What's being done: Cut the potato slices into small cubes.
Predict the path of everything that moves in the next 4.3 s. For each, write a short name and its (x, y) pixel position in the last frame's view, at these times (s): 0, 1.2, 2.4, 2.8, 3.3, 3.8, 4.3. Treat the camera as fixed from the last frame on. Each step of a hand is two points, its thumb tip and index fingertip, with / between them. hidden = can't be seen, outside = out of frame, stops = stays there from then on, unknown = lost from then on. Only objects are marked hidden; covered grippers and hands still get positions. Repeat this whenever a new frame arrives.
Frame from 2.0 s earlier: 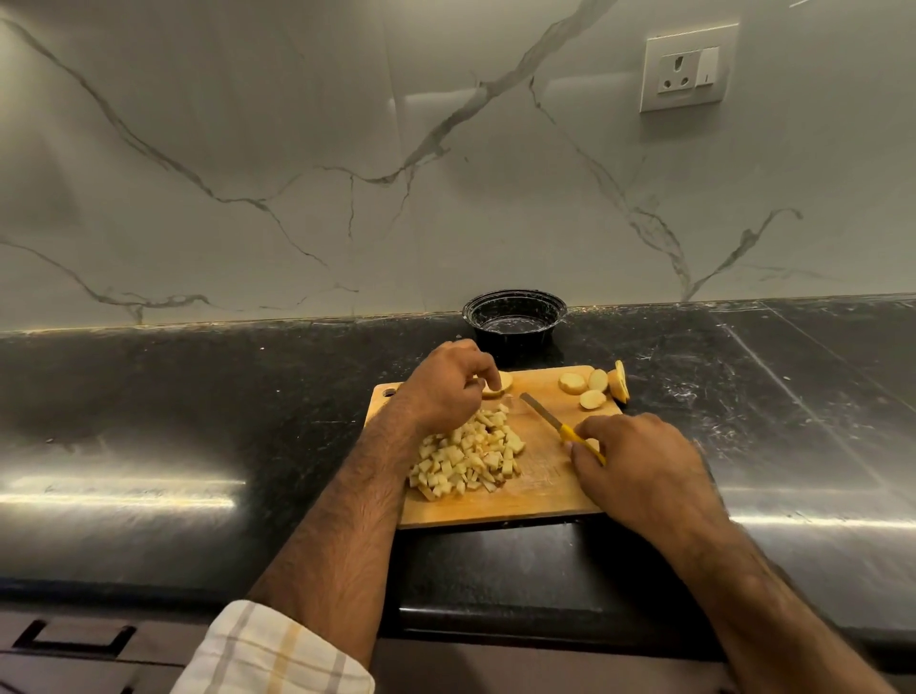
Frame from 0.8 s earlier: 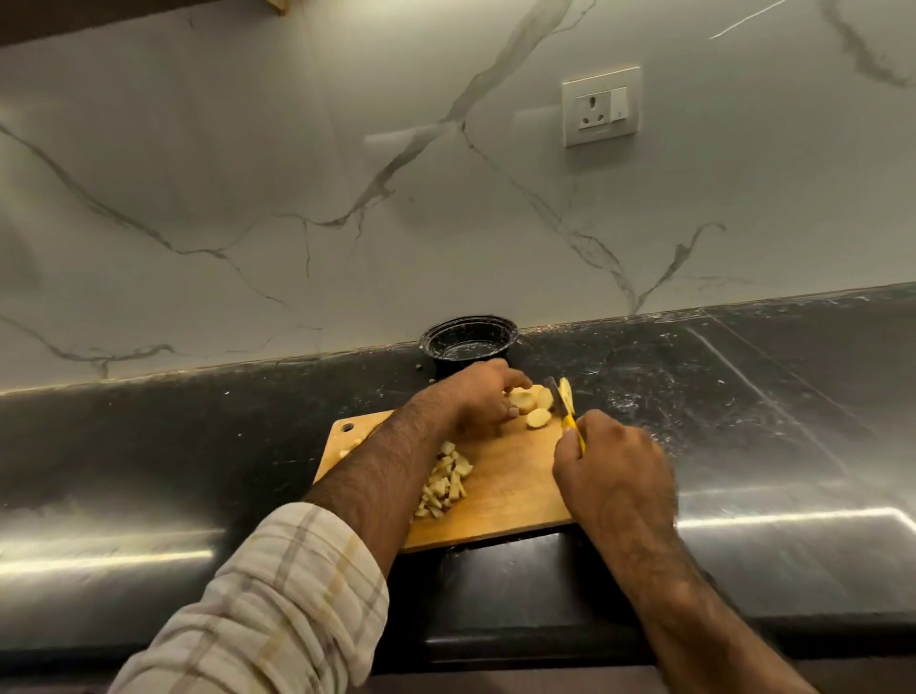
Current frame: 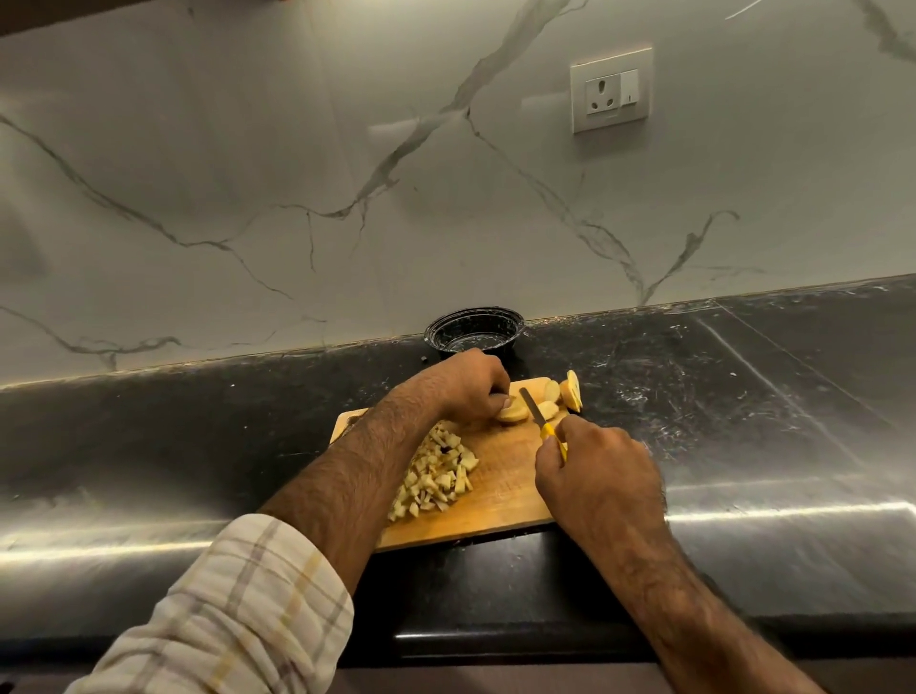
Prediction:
yellow-handled knife: (545, 426) (535, 429) (537, 438) (526, 436) (531, 444) (511, 438) (514, 446)
thin translucent potato slice: (512, 408) (510, 402) (501, 402) (479, 394) (489, 422) stops
left hand: (507, 397)/(506, 400) (497, 407)/(526, 395) (502, 406)/(506, 399) (484, 398)/(487, 383) (486, 409)/(498, 405) (490, 420)/(495, 415) (476, 421)/(490, 416)
right hand: (545, 426)/(557, 442) (549, 436)/(558, 453) (541, 444)/(553, 459) (534, 441)/(547, 460) (526, 454)/(542, 449) (509, 451)/(513, 450) (512, 454)/(517, 456)

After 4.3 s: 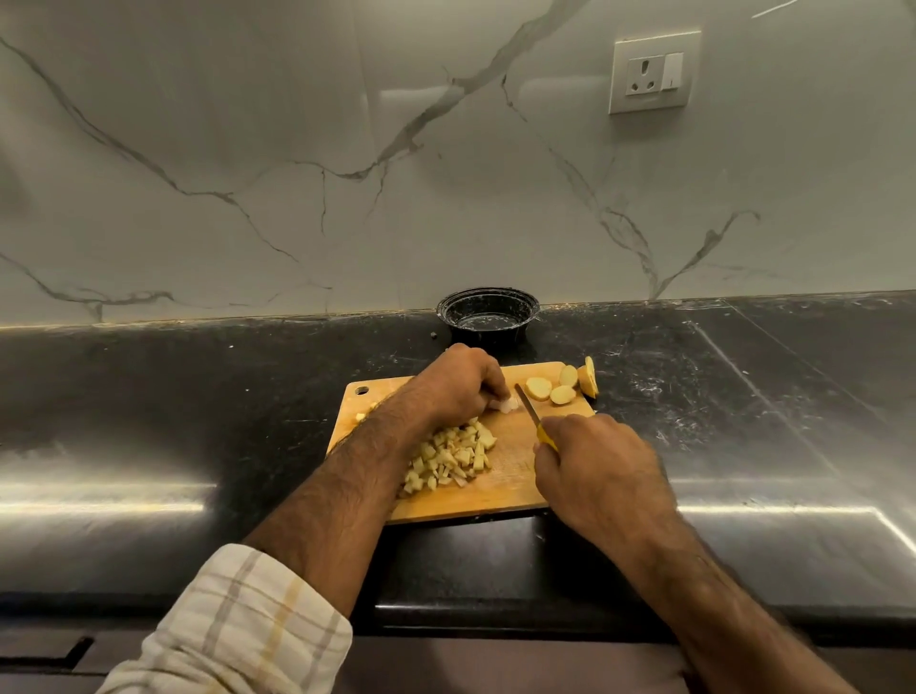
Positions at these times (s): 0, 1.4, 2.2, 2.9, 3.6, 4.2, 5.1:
yellow-handled knife: (540, 426) (539, 438) (559, 424) (561, 425) (524, 426) (549, 425) (506, 428)
left hand: (492, 400)/(507, 396) (496, 399)/(503, 396) (492, 393)/(494, 391) (515, 388)/(497, 389) (504, 396)/(501, 397) (478, 394)/(488, 389) (459, 358)/(452, 361)
right hand: (539, 434)/(541, 437) (539, 450)/(542, 440) (560, 434)/(564, 431) (557, 432)/(566, 429) (526, 439)/(527, 442) (548, 433)/(553, 430) (513, 431)/(510, 419)

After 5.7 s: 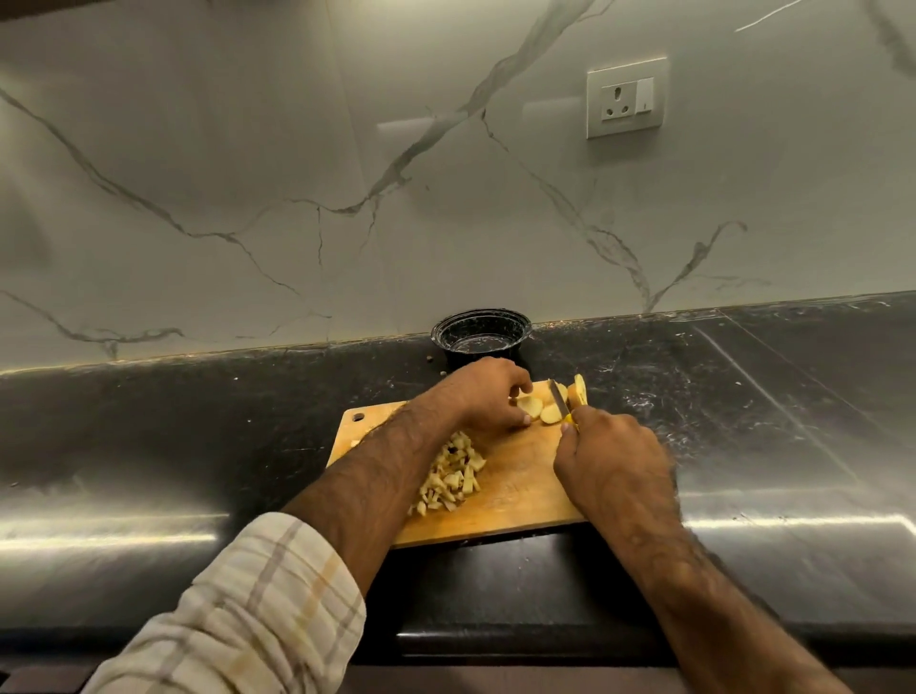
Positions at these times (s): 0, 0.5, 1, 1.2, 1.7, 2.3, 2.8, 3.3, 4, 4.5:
yellow-handled knife: (567, 415) (532, 411) (518, 413) (519, 414) (525, 416) (506, 426) (524, 420) (539, 436) (519, 431) (531, 458)
thick round potato slice: (530, 406) (503, 419) stops
left hand: (532, 414)/(531, 389) (483, 374)/(484, 361) (474, 364)/(478, 363) (477, 367)/(481, 368) (466, 374)/(469, 377) (468, 385)/(466, 381) (432, 408)/(443, 412) (501, 415)/(507, 401) (508, 426)/(511, 420) (502, 425)/(509, 416)
right hand: (566, 418)/(576, 426) (546, 413)/(541, 423) (533, 417)/(526, 417) (533, 416)/(525, 418) (539, 417)/(537, 421) (521, 427)/(514, 426) (540, 419)/(542, 432) (541, 442)/(547, 432) (528, 455)/(527, 457) (535, 477)/(536, 478)

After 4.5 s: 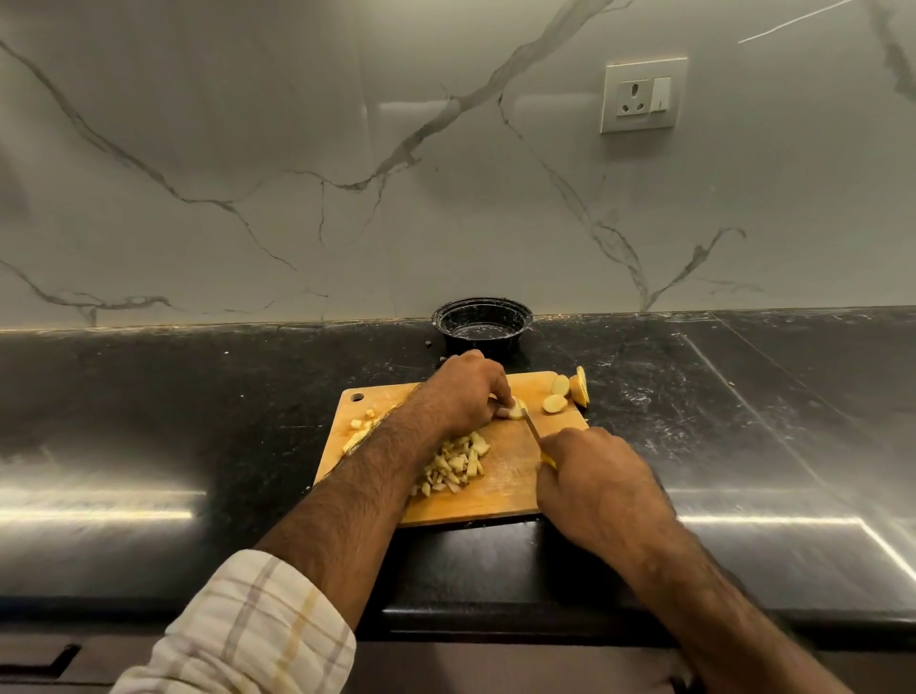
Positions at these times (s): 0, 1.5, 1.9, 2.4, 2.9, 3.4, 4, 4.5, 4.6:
yellow-handled knife: (540, 444) (514, 419) (526, 446) (515, 424) (535, 439) (563, 410) (562, 419) stops
left hand: (505, 411)/(512, 403) (499, 410)/(507, 406) (499, 409)/(506, 402) (496, 407)/(503, 402) (497, 405)/(503, 400) (534, 415)/(527, 396) (539, 402)/(530, 394) (535, 401)/(534, 398) (528, 404)/(533, 402)
right hand: (544, 463)/(542, 464) (514, 428)/(519, 427) (536, 470)/(531, 465) (512, 429)/(516, 424) (540, 449)/(539, 434) (561, 415)/(561, 405) (562, 426)/(559, 417) stops

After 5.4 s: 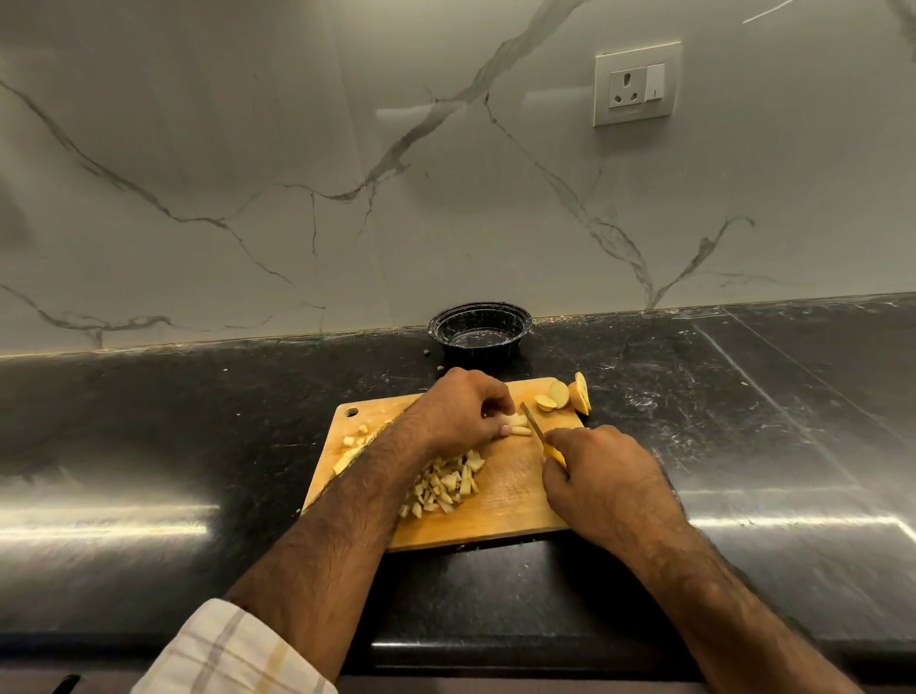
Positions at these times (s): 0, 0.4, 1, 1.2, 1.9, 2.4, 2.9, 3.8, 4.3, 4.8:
yellow-handled knife: (545, 442) (538, 443) (524, 440) (517, 428) (508, 430) (532, 448) (505, 437) (514, 463) (508, 451) (510, 446)
thick round potato slice: (518, 425) (518, 426) (512, 426) (516, 428) (511, 422) (506, 424) (508, 424) (510, 423) (479, 429) hidden
left hand: (509, 424)/(515, 409) (515, 424)/(514, 409) (507, 423)/(508, 420) (508, 422)/(510, 417) (501, 426)/(504, 423) (492, 424)/(498, 413) (496, 422)/(494, 421) (484, 424)/(488, 420) (447, 375)/(443, 377) (466, 400)/(461, 395)
right hand: (546, 450)/(544, 441) (535, 451)/(533, 440) (524, 453)/(524, 451) (528, 463)/(526, 465) (512, 454)/(516, 452) (532, 459)/(532, 454) (514, 466)/(512, 458) (520, 485)/(515, 471) (507, 463)/(512, 463) (511, 455)/(510, 443)

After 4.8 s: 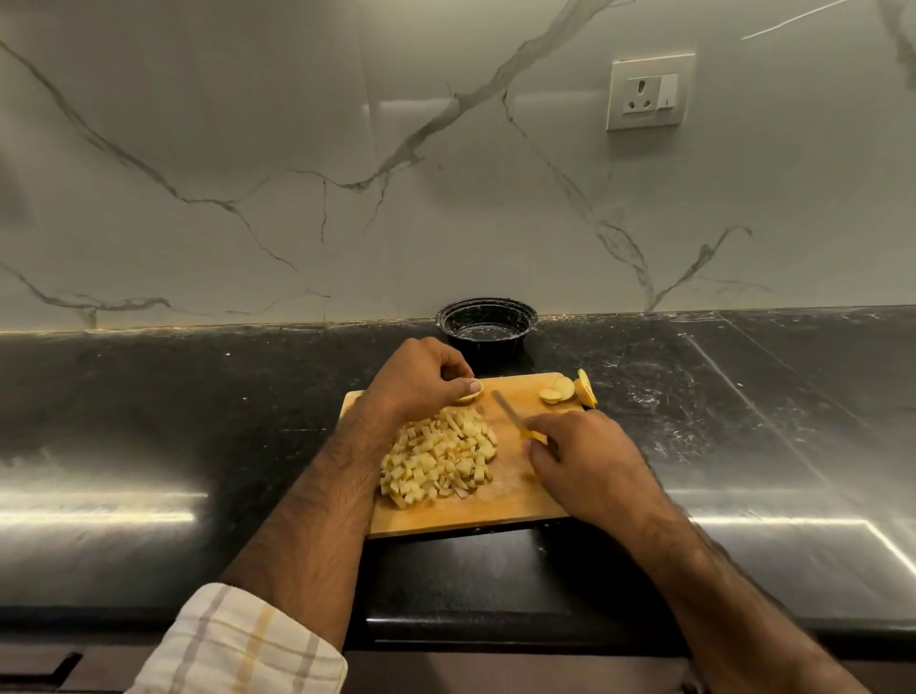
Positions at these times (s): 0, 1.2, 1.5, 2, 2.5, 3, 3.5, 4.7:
yellow-handled knife: (525, 429) (561, 427) (552, 423) (530, 413) (534, 432) (529, 425) (573, 431) (547, 436)
small round potato slice: (551, 395) (517, 405) (518, 410) (516, 411) (514, 411) (516, 412) hidden (524, 410)
left hand: (479, 384)/(473, 379) (515, 404)/(524, 394) (520, 407)/(520, 397) (516, 408)/(519, 402) (513, 408)/(516, 400) (516, 407)/(515, 402) (539, 405)/(512, 404) (529, 401)/(520, 398)
right hand: (527, 437)/(524, 426) (550, 440)/(563, 426) (548, 434)/(550, 419) (538, 441)/(534, 437) (537, 446)/(536, 434) (532, 447)/(529, 431) (570, 436)/(571, 423) (554, 462)/(552, 458)

